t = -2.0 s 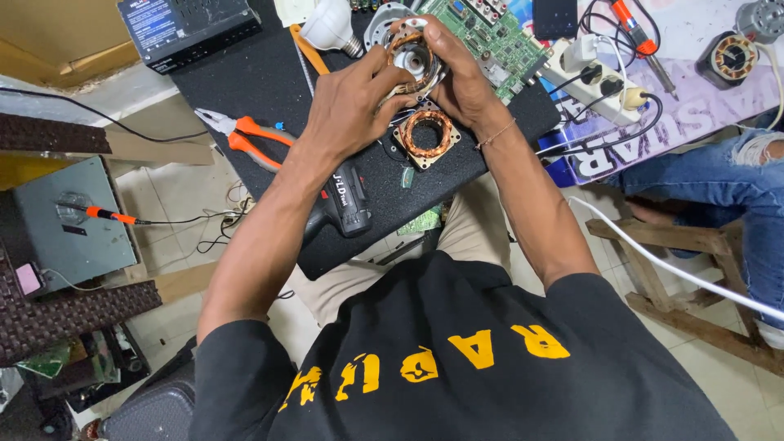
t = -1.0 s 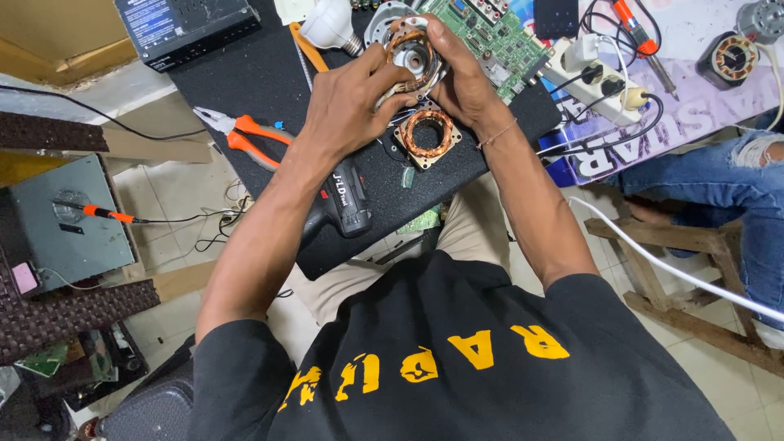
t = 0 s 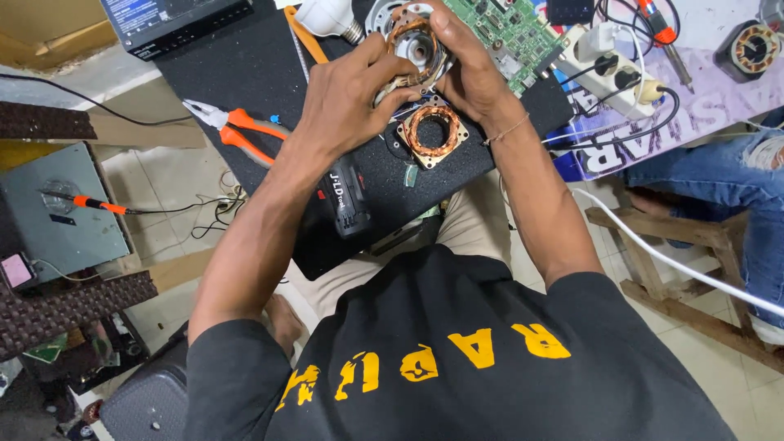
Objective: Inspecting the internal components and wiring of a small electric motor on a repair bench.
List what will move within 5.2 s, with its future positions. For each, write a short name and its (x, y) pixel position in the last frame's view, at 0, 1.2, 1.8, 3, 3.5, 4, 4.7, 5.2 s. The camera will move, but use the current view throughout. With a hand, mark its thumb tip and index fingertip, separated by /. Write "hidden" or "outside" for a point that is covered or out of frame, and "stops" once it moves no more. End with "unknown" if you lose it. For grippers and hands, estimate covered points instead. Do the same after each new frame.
copper-wound stator with white sleeved leads: (412, 49) (412, 40) (425, 53) (433, 63) stops
silver motor housing cup: (418, 51) (429, 63) (432, 62) (436, 63) stops
left hand: (422, 88)/(407, 68) (420, 76)/(406, 57) (430, 95)/(415, 76) (435, 100)/(422, 83) (442, 103)/(428, 85) (433, 94)/(427, 83) (429, 96)/(420, 82) (433, 101)/(424, 83)
right hand: (433, 22)/(394, 9) (467, 20)/(407, 11) (481, 12)/(411, 9) (485, 9)/(402, 34) stops

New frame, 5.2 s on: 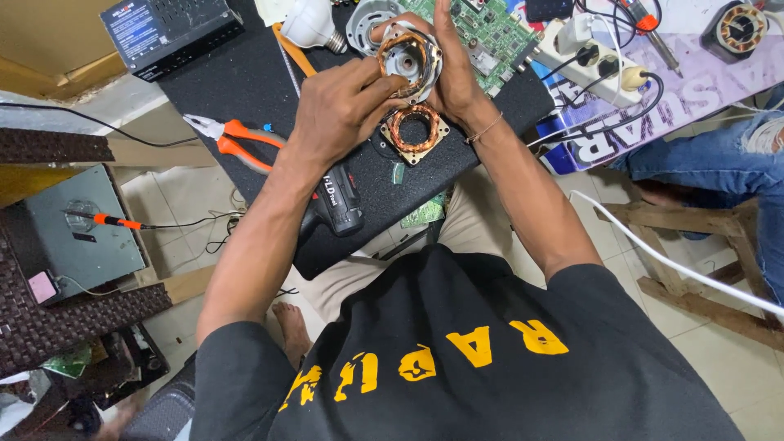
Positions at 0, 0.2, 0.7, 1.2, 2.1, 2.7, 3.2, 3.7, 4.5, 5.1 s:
copper-wound stator with white sleeved leads: (405, 61) (406, 61) (408, 61) (403, 56) (404, 57) (410, 60) (412, 57) (432, 36) (434, 26) (481, 20)
silver motor housing cup: (408, 64) (408, 64) (409, 63) (406, 62) (404, 62) (410, 61) (412, 57) (434, 44) (437, 37) (482, 31)
black cordless drill: (337, 202) (337, 202) (337, 202) (337, 202) (337, 202) (337, 202) (337, 202) (337, 202) (317, 199) (322, 184)
left hand: (409, 97)/(398, 81) (409, 95)/(397, 81) (409, 94)/(399, 81) (403, 92)/(395, 75) (410, 100)/(401, 65) (401, 80)/(408, 85) (412, 86)/(408, 84) unknown
right hand: (444, 8)/(376, 37) (445, 7)/(376, 38) (444, 7)/(378, 39) (443, 9)/(380, 33) (415, 40)/(380, 24) (426, 45)/(386, 23) (429, 39)/(388, 25) (458, 15)/(415, 11) (461, 7)/outside outside

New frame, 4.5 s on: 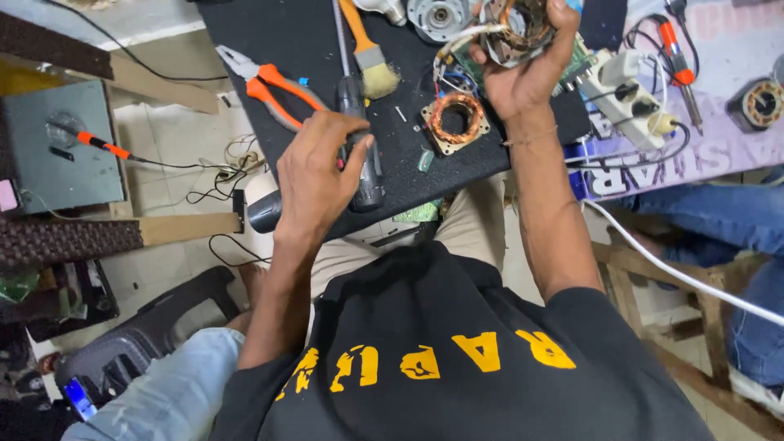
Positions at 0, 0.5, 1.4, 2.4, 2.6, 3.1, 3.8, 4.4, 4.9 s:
copper-wound stator with white sleeved leads: (516, 25) (560, 31) (564, 31) (542, 27) (535, 23) (523, 29) stops
silver motor housing cup: (514, 37) (557, 42) (562, 42) (538, 43) (532, 40) (521, 35) stops
square stator with bright copper coils: (456, 120) (461, 122) (428, 65) (449, 84) stops
black cordless drill: (358, 169) (413, 165) stops
left hand: (370, 136)/(366, 128) (453, 162)/(454, 126) (436, 105)/(425, 75) (390, 107)/(398, 105) (466, 88)/(462, 82) (507, 66)/(510, 59) (515, 68)/(508, 67) (508, 76)/(514, 58) (507, 76)/(512, 64)
right hand: (551, 12)/outside (592, 16)/(559, 1) (596, 17)/outside (580, 9)/outside (576, 8)/outside (555, 18)/outside (548, 16)/outside (556, 15)/outside (555, 14)/outside

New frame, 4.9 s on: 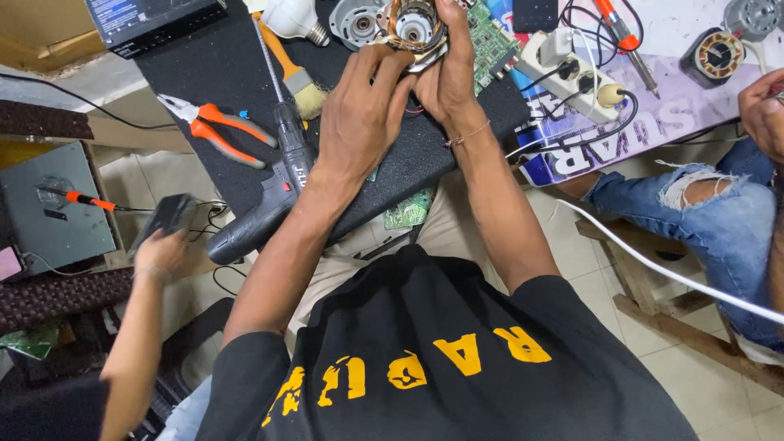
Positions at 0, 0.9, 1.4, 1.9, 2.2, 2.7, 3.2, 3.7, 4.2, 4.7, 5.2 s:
grey motor end cover with rod: (360, 23) (360, 23) (360, 23) (360, 23) (360, 23) (360, 23) (358, 20) (355, 16) (348, 0) outside (330, 24)
small silver screw: hidden (374, 60) (400, 59) (332, 88) (337, 117) (347, 126) (355, 135) stops
left hand: (407, 72)/(408, 60) (374, 57)/(372, 56) (396, 67)/(397, 63) (329, 93)/(329, 89) (335, 119)/(335, 114) (353, 128)/(344, 131) (325, 53)/(335, 23) (325, 33)/(329, 30) (318, 14)/(322, 15) (302, 15)/outside (283, 24)/outside
right hand: (444, 5)/outside (437, 7)/outside (441, 7)/outside (438, 7)/(400, 1) (438, 6)/outside (443, 4)/outside (444, 2)/outside (444, 1)/outside outside outside outside

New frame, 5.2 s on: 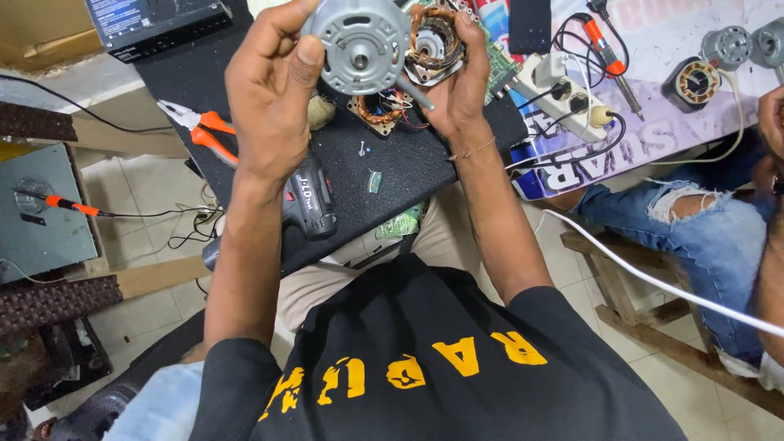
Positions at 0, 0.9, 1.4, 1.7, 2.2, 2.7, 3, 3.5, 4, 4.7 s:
copper-wound stator with white sleeved leads: (431, 42) (438, 39) hidden hidden hidden hidden hidden hidden (423, 17) hidden
grey motor end cover with rod: (359, 47) (399, 74) (422, 58) (419, 37) (417, 51) (415, 49) (415, 53) (420, 57) (429, 54) (419, 50)
left hand: (315, 45)/(324, 7) (369, 64)/(376, 31) (404, 16)/(419, 6) outside/(395, 1) (387, 3)/(388, 16) (376, 9)/(373, 19) (374, 10)/(366, 29) (385, 11)/(400, 7) (426, 37)/(428, 13) (408, 31)/(413, 8)
right hand: (460, 21)/(424, 12) (460, 21)/(434, 15) (459, 21)/(429, 19) (457, 24)/(425, 10) (458, 20)/(419, 9) (456, 24)/outside (459, 24)/(421, 2) (454, 25)/(418, 13) (462, 20)/(433, 8) (459, 19)/(424, 5)

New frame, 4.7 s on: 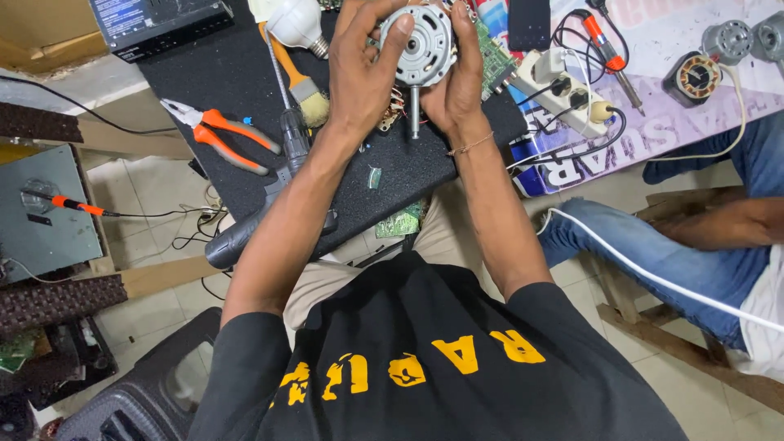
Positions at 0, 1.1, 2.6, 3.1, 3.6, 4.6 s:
grey motor end cover with rod: (416, 45) (380, 27) (320, 97) (328, 102) (318, 100) (318, 100)
small silver screw: (363, 148) (363, 148) (363, 148) (363, 148) (371, 128) (390, 79)
left hand: (405, 26)/(410, 3) (358, 7)/(375, 9) (306, 73)/(306, 61) (324, 92)/(307, 60) (366, 133)/(351, 132) (384, 89)/(386, 87)

